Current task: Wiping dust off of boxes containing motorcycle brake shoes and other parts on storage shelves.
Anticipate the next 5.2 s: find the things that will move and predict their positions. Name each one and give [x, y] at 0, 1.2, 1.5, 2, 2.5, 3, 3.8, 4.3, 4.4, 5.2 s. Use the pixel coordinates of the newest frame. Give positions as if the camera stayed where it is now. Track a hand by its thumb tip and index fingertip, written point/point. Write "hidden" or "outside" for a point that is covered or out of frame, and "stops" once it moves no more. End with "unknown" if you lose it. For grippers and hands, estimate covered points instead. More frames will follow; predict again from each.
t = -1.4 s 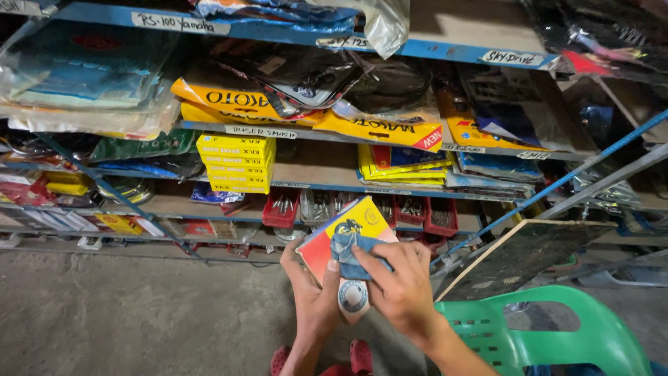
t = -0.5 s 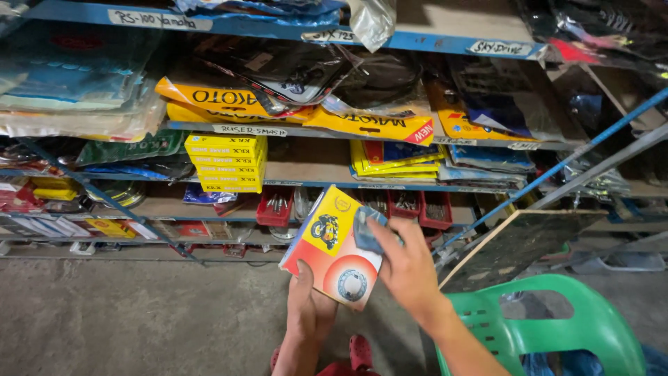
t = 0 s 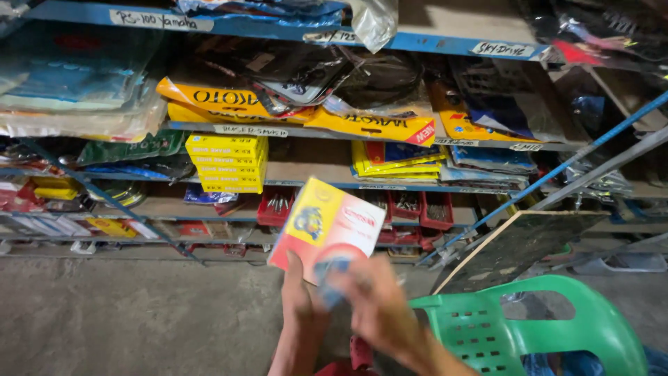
red, yellow and white Koyosan brake shoe box: [328, 232] [339, 280] [335, 288] [272, 245] [250, 227] [258, 225] [217, 185] [226, 180] [227, 180] [232, 177]
blue wiping cloth: [332, 281] [375, 254] [385, 239] [335, 240] [319, 222] [313, 190] [326, 182] stops
left hand: [289, 254]/[315, 236] [310, 268]/[323, 262] [307, 279]/[314, 257] [242, 261]/[229, 239] [237, 244]/[224, 225] [242, 238]/[231, 221] [187, 183]/[194, 166] [193, 174]/[189, 150] [193, 175]/[191, 150] [200, 171]/[197, 153]
right hand: [342, 287]/[330, 274] [380, 265]/[364, 247] [362, 255]/[362, 227] [318, 237]/[317, 232] [313, 216]/[314, 211] [318, 189]/[317, 179] [269, 161]/[268, 151] [257, 166]/[264, 153] [259, 166]/[267, 153] [258, 152]/[266, 151]

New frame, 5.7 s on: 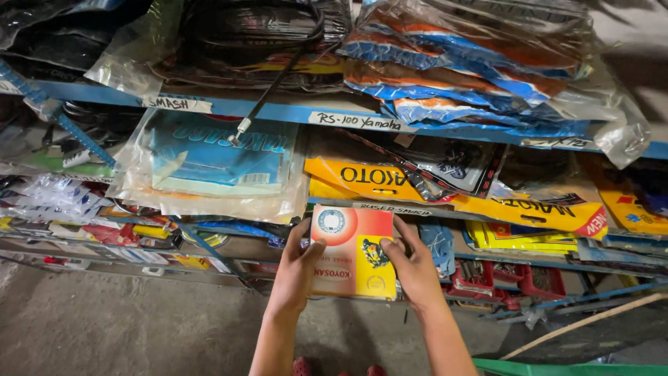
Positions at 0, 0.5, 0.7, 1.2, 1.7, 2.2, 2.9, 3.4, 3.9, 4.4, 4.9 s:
red, yellow and white Koyosan brake shoe box: [353, 252] [321, 282] [307, 295] [253, 292] [235, 261] [238, 252] [242, 247] [240, 245] [235, 258] stops
yellow KRX brake shoe box: [349, 214] [349, 214] [349, 214] [349, 214] [349, 214] [349, 214] [349, 214] [349, 214] [349, 214] [349, 214] [342, 233]
left hand: [320, 242]/[312, 221] [297, 303]/[282, 273] [291, 336]/[271, 311] [243, 321]/[230, 319] [226, 278]/[216, 277] [233, 271]/[222, 267] [246, 274]/[239, 260] [251, 270]/[240, 257] [267, 281]/[265, 260] [323, 262]/[307, 231] [321, 258]/[308, 226]
right hand: [383, 244]/[392, 220] [363, 303]/[359, 259] [347, 312]/[343, 278] [282, 316]/[285, 293] [256, 277]/[267, 267] [263, 270]/[269, 265] [261, 262]/[272, 256] [258, 262]/[265, 256] [315, 283]/[316, 267] [360, 247]/[382, 234] [367, 244]/[380, 234]

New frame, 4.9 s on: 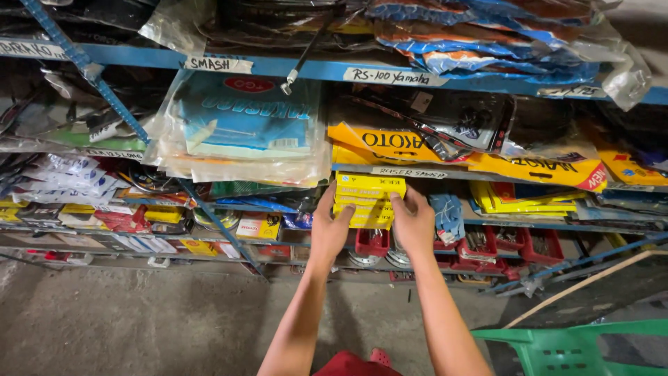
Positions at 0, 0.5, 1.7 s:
yellow KRX brake shoe box: [371, 184] [373, 184] [322, 230]
left hand: [354, 205]/[338, 178] [355, 205]/[338, 178] [293, 269]/[291, 264]
right hand: [394, 193]/[403, 186] [384, 193]/[404, 181] [361, 262]/[364, 253]

